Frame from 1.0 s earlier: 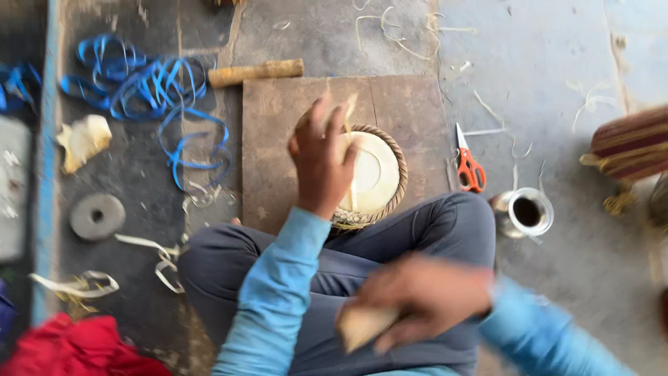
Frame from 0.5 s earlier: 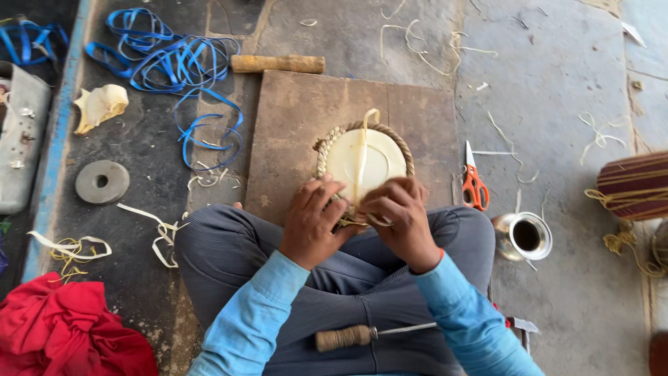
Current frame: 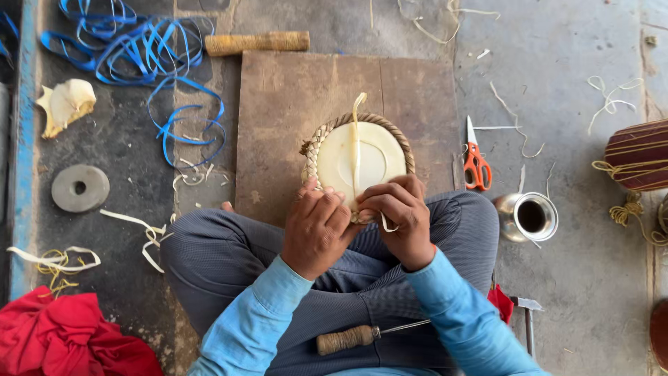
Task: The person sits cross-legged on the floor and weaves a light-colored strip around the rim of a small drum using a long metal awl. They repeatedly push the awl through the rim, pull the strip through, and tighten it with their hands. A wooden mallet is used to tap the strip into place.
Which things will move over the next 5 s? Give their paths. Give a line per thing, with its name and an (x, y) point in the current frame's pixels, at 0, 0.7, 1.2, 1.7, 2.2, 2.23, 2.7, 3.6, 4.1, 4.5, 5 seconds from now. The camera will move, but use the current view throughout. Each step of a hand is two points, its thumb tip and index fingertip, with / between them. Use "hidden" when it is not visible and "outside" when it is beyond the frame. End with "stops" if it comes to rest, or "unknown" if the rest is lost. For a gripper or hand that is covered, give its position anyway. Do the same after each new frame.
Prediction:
long metal awl with wooden handle: (371, 333) (371, 333) (404, 277) (489, 182) (429, 168) (428, 168) (449, 194) (490, 246) (491, 247) (508, 267) (507, 265)
small drum with braided rim: (359, 164) (367, 161) (366, 167) (364, 162) (364, 160) (365, 160) (369, 130) (375, 169) (380, 160) stops
light-colored rawhide strip: (356, 148) (361, 146) (375, 117) (370, 116) (370, 115) (371, 115) (377, 112) (375, 105) (374, 112) stops
left hand: (363, 222)/(347, 211) (375, 212)/(350, 188) (362, 152)/(351, 147) (366, 149)/(351, 142) (367, 150)/(352, 143) (367, 150)/(353, 143) (364, 146)/(354, 137) (375, 148)/(360, 146) (372, 145)/(360, 140) stops
right hand: (356, 208)/(363, 202) (431, 236)/(417, 241) (412, 301)/(394, 267) (619, 164)/(554, 135) (517, 130)/(481, 138) (515, 128)/(478, 137) (402, 131)/(395, 139) (536, 300)/(485, 247) (554, 290)/(502, 247) (556, 309)/(520, 266) (551, 303)/(521, 261)

